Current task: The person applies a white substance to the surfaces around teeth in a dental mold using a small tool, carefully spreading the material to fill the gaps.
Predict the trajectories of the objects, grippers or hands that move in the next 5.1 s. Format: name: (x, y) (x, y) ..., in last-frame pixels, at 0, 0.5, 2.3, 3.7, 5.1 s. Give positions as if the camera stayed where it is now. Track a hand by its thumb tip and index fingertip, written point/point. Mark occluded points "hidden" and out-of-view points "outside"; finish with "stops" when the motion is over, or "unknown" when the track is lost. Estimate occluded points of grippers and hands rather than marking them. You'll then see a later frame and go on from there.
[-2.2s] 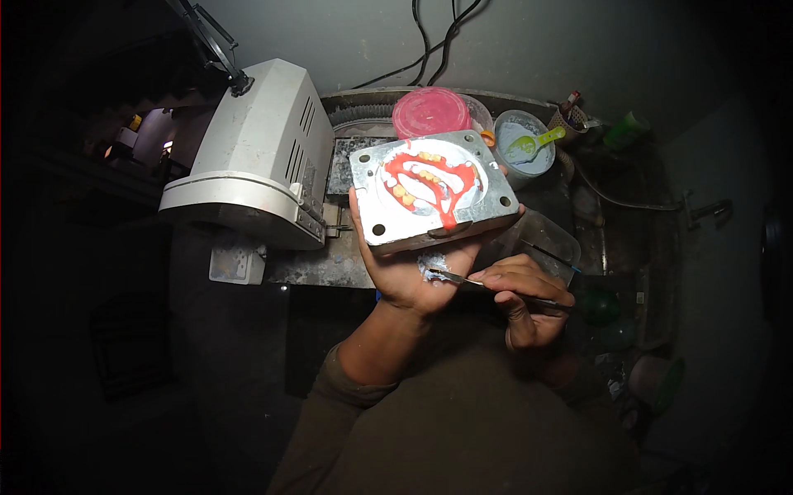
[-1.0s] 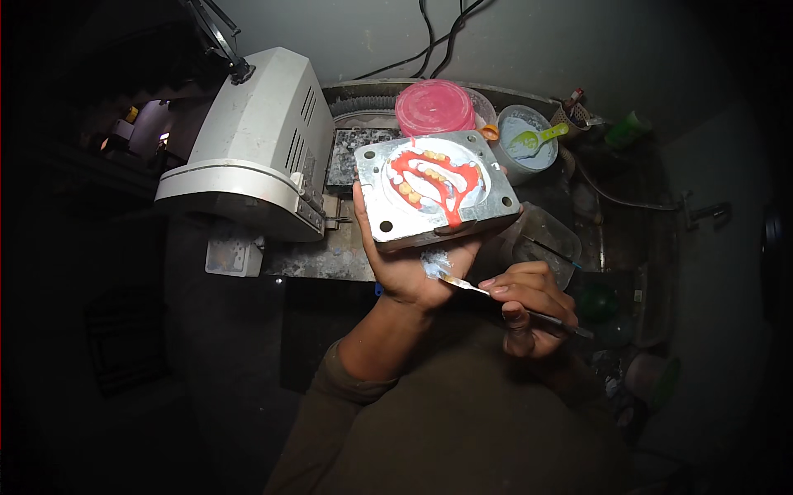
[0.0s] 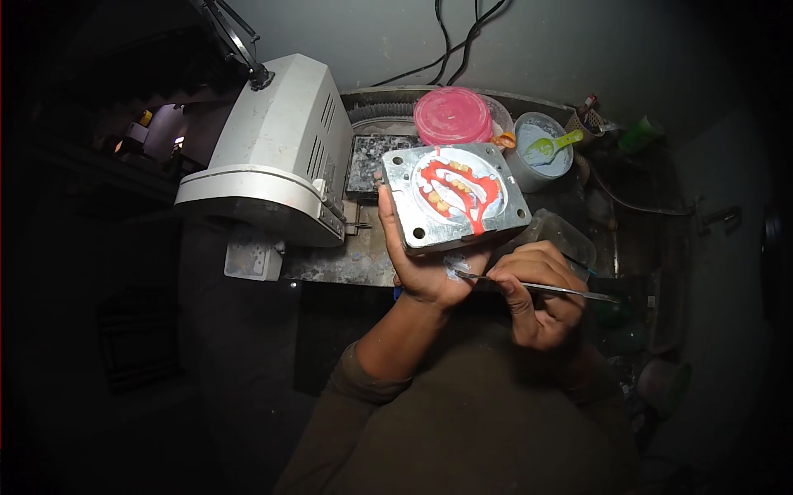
square metal dental mold with teeth and red wax: (454, 197) (454, 193) (452, 237) (454, 248) (456, 254)
double-ended metal dental spatula: (535, 286) (543, 250) (493, 228) (483, 253) (484, 259)
left hand: (382, 192)/(446, 158) (380, 188)/(448, 154) (385, 211)/(452, 188) (406, 222)/(460, 212) (411, 224)/(464, 220)
right hand: (500, 274)/(501, 273) (530, 239)/(516, 250) (482, 246)/(487, 220) (465, 267)/(470, 241) (450, 267)/(464, 245)

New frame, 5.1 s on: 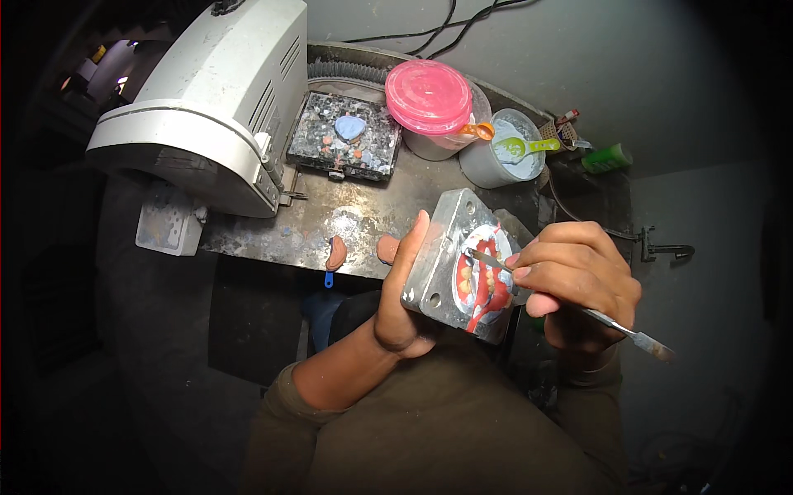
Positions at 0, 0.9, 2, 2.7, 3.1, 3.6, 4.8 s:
square metal dental mold with teeth and red wax: (470, 266) (463, 270) (461, 275) (507, 280) (560, 277) (539, 274) (537, 270)
double-ended metal dental spatula: (565, 299) (554, 309) (596, 306) (635, 316) (638, 317) (687, 297) (623, 316)
left hand: (409, 212)/(484, 219) (401, 217)/(480, 222) (400, 222)/(476, 226) (445, 209)/(516, 219) (515, 218)/(568, 225) (489, 215)/(547, 219) (479, 215)/(546, 221)
right hand: (513, 305)/(524, 268) (498, 311)/(513, 275) (571, 313)/(568, 273) (607, 320)/(608, 326) (634, 308)/(631, 312) (686, 288)/(678, 277) (595, 329)/(600, 295)

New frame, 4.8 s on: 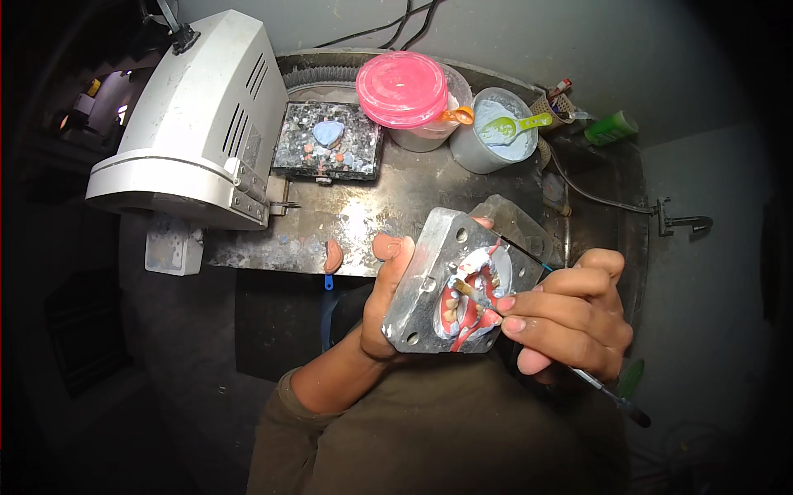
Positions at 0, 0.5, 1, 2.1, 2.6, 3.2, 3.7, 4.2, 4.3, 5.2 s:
square metal dental mold with teeth and red wax: (460, 282) (438, 285) (431, 291) (406, 260) (397, 228) (399, 221) (400, 220) (368, 207) (366, 208) hidden
double-ended metal dental spatula: (546, 350) (513, 354) (513, 359) (534, 386) (477, 338) (494, 327) (466, 344) (425, 363) (446, 357) (474, 299)
left hand: (382, 229)/(474, 222) (367, 235)/(456, 220) (361, 240)/(450, 229) (337, 227)/(421, 209) (311, 216)/(387, 187) (317, 207)/(393, 179) (321, 202)/(399, 179) (286, 197)/(373, 162) (282, 197)/(366, 161) unknown
right hand: (505, 364)/(507, 324) (470, 363)/(473, 326) (466, 363)/(469, 325) (499, 403)/(503, 362) (428, 334)/(435, 318) (441, 335)/(446, 314) (424, 346)/(428, 320) (410, 362)/(409, 344) (420, 357)/(420, 337) (433, 296)/(429, 290)

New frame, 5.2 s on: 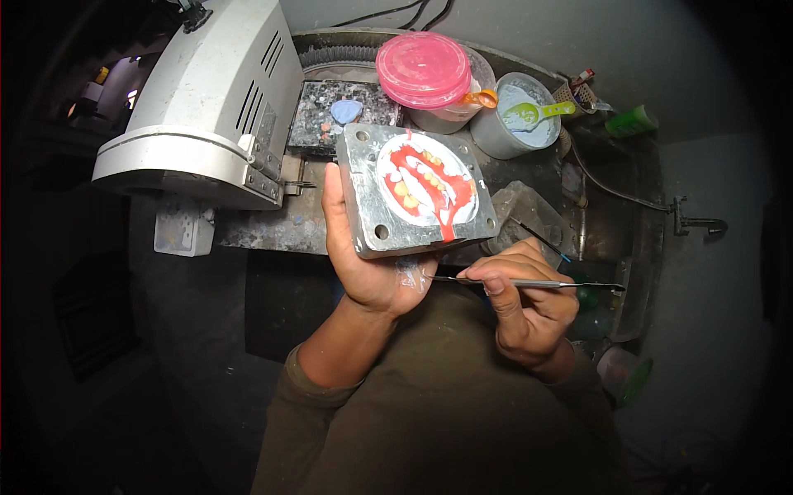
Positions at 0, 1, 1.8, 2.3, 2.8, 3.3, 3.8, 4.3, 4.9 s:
square metal dental mold with teeth and red wax: hidden (414, 206) hidden hidden (419, 248) (416, 246) (412, 244) (413, 262) (413, 288)
double-ended metal dental spatula: (524, 283) (521, 247) (489, 295) (487, 294) (505, 314) (505, 308) (488, 295) (517, 208) (485, 197)
right hand: (482, 279)/(477, 273) (536, 232)/(492, 247) (471, 320)/(465, 273) (463, 309)/(461, 271) (473, 323)/(473, 283) (457, 313)/(459, 271) (434, 292)/(446, 260) (491, 224)/(475, 210) (469, 212)/(445, 220)

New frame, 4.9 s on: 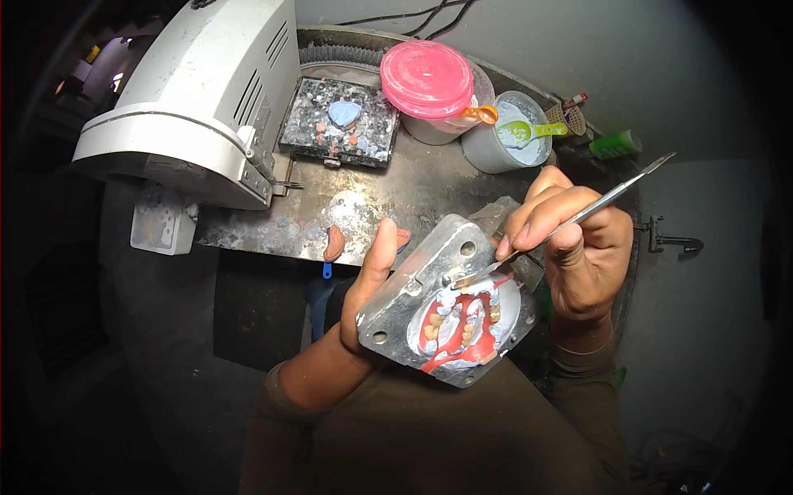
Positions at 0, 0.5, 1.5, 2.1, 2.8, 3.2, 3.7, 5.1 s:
square metal dental mold with teeth and red wax: (449, 303) (457, 305) (467, 306) (462, 308) (455, 313) (454, 291) (470, 284) (498, 257)
double-ended metal dental spatula: (567, 224) (571, 226) (580, 232) (574, 229) (566, 239) (598, 333) (562, 366) (632, 298)
left hand: (375, 220)/(467, 237) (375, 224)/(480, 237) (381, 225)/(488, 231) (380, 226)/(486, 236) (371, 230)/(478, 238) (407, 295)/(452, 206) (444, 330)/(449, 201) (461, 258)/(469, 189)
right hand: (564, 238)/(515, 240) (568, 237)/(522, 243) (589, 243)/(541, 243) (584, 240)/(535, 246) (572, 255)/(527, 250) (579, 366)/(577, 319) (527, 388)/(531, 350) (630, 283)/(624, 291)

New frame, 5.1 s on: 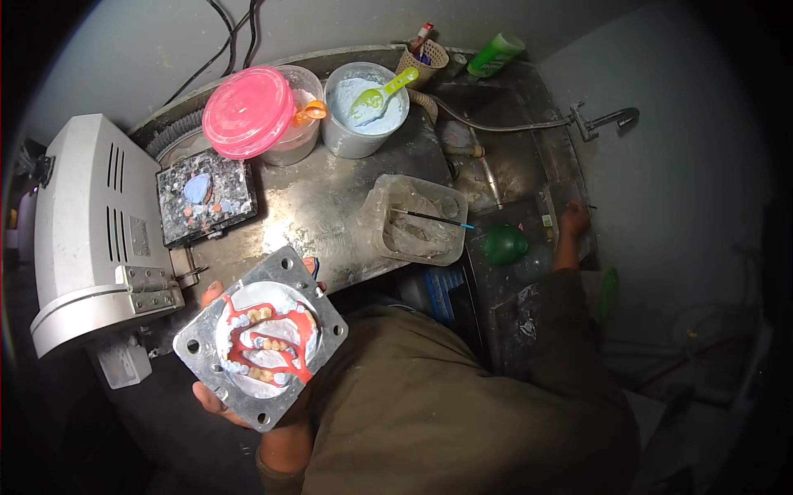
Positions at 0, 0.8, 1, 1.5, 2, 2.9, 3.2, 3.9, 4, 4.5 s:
square metal dental mold with teeth and red wax: (261, 338) (248, 392) (250, 397) (228, 398) (225, 414) (254, 413) (254, 410) (243, 400) (244, 398) (237, 389)
double-ended metal dental spatula: (581, 208) (511, 382) (368, 476) (303, 475) (299, 481) (307, 483) (304, 476) (288, 473) (292, 476) (280, 465)
left hand: (184, 390)/(211, 283) (188, 443)/(214, 302) (198, 448)/(221, 305) (178, 444)/(209, 306) (168, 445)/(205, 318) (168, 405)/(235, 346) (172, 398)/(227, 349) (169, 387)/(215, 347) (168, 384)/(214, 345) (165, 380)/(216, 337)
right hand: (570, 194)/(569, 204) (519, 403)/(506, 373) (359, 490)/(336, 477) (295, 484)/(264, 466) (288, 484)/(250, 470) (296, 493)/(269, 462) (298, 483)/(266, 459) (275, 474)/(250, 452) (274, 474)/(251, 452) (265, 461)/(242, 443)

